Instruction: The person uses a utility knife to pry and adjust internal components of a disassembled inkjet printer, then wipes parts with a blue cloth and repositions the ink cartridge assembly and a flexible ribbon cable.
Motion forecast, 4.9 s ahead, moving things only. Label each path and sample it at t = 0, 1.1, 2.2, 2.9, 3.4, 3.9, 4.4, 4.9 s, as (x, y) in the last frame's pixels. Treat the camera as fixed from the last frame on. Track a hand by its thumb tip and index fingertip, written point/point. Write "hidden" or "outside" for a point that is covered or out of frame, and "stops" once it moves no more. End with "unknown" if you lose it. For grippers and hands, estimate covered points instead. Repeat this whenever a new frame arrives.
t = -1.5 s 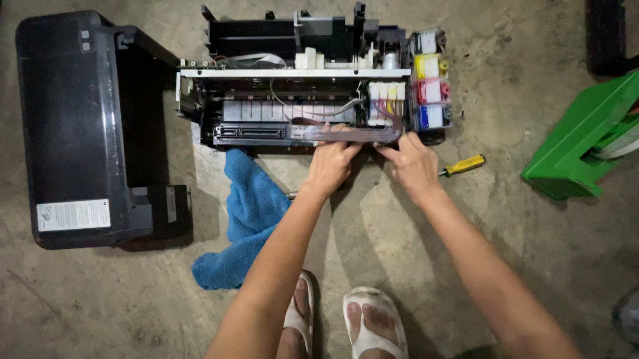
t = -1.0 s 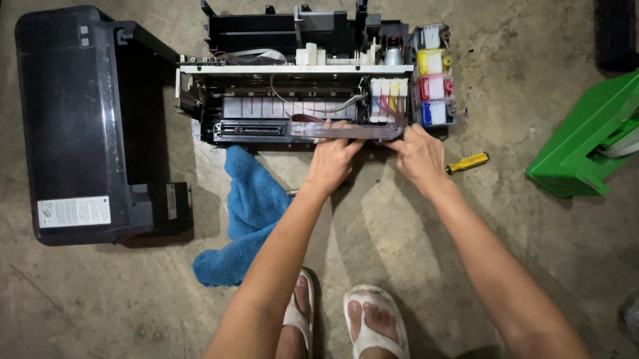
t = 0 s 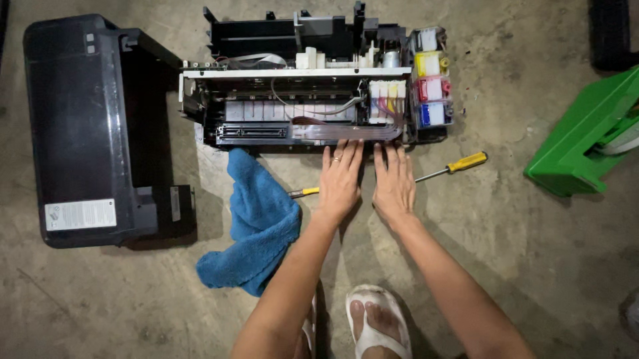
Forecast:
left hand: (352, 176)/(359, 140) (351, 178)/(358, 142) (351, 175)/(358, 139) (350, 176)/(357, 139) (351, 175)/(357, 140) (267, 159)/(256, 128) (263, 165)/(250, 129) (301, 172)/(305, 155)
right hand: (383, 177)/(380, 145) (378, 169)/(377, 142) (373, 160)/(379, 142) (378, 157)/(377, 142) (373, 153)/(375, 146) (375, 138)/(377, 132) (374, 138)/(377, 139) (433, 145)/(438, 150)

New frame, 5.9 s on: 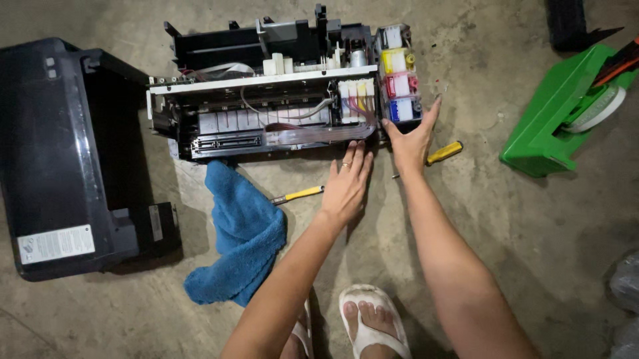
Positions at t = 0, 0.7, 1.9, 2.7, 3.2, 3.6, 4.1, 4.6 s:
blue cloth: (243, 235) (243, 235) (243, 235) (243, 235) (246, 261) (234, 258) (212, 266) (204, 253)
left hand: (359, 186)/(368, 152) (358, 192)/(369, 157) (386, 196)/(389, 164) (325, 200)/(313, 199) (255, 218)/(240, 173) (234, 188)/(228, 186) (223, 192)/(232, 187) (190, 181)/(204, 182)
right hand: (385, 123)/(443, 98) (389, 122)/(445, 101) (483, 141)/(441, 108) (438, 137)/(437, 142) (437, 153)/(423, 134) (320, 172)/(312, 168) (227, 199)/(234, 192) (228, 201)/(236, 191)

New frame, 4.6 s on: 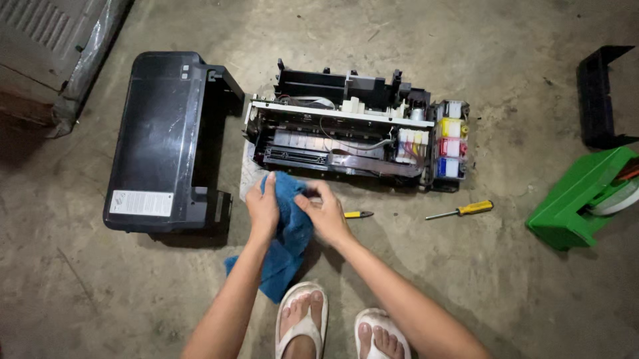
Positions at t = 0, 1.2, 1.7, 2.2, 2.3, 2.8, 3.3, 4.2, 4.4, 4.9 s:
blue cloth: (284, 229) (266, 232) (232, 185) (214, 156) (205, 148) (221, 121) (618, 146) outside outside outside
black printer cover: (165, 144) (165, 144) (166, 152) (173, 150) (171, 146) (220, 107) (434, 100) (611, 122) (598, 136) (547, 142)
left hand: (271, 175)/(278, 180) (257, 193)/(241, 194) (139, 162)/(109, 173) (136, 158)/(125, 178) (129, 157)/(117, 176) (159, 164)/(173, 174) outside (521, 150)/(493, 177) (456, 107)/(480, 103) (441, 155)/(434, 157)
right hand: (298, 198)/(304, 193) (274, 223)/(271, 216) (235, 155)/(223, 143) (204, 167)/(206, 145) (199, 166)/(200, 146) (252, 132)/(265, 135) (549, 163)/(503, 72) (603, 173)/(567, 144) (552, 195)/(532, 182) (526, 227)/(509, 207)

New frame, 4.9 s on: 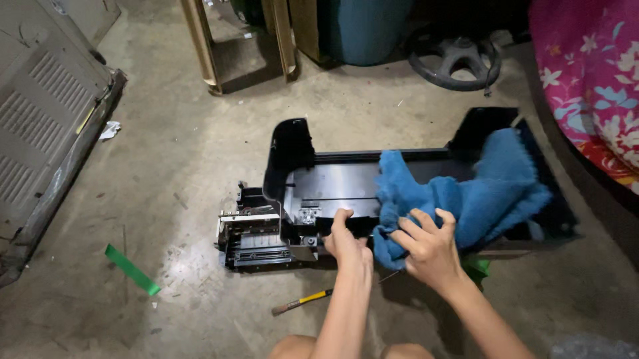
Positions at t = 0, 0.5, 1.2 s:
blue cloth: (461, 197) (414, 188) (420, 201)
black printer cover: (414, 189) (439, 194) (458, 215)
left hand: (350, 208)/(348, 211) (364, 207)/(354, 199) (365, 214)/(357, 212)
right hand: (414, 245)/(399, 233) (364, 193)/(354, 170) (353, 200)/(343, 182)

